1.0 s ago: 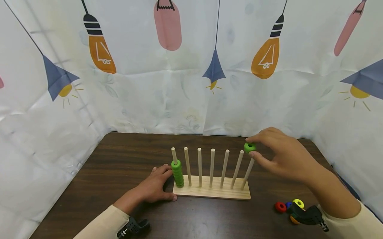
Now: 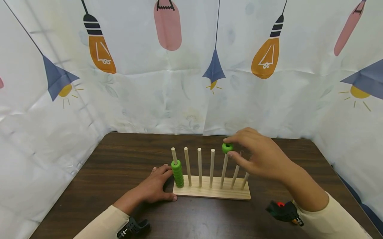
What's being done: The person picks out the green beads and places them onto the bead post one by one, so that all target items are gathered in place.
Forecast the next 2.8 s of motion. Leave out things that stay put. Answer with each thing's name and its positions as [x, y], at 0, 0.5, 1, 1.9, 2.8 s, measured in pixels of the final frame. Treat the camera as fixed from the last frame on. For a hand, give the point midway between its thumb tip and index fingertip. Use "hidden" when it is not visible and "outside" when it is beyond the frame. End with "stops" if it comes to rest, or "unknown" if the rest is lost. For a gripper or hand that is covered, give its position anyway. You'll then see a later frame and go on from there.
green wooden bead: [227, 148] [219, 148] [212, 146] [193, 147] [176, 145]
right hand: [219, 150] [210, 150] [202, 148] [182, 148] [165, 147]

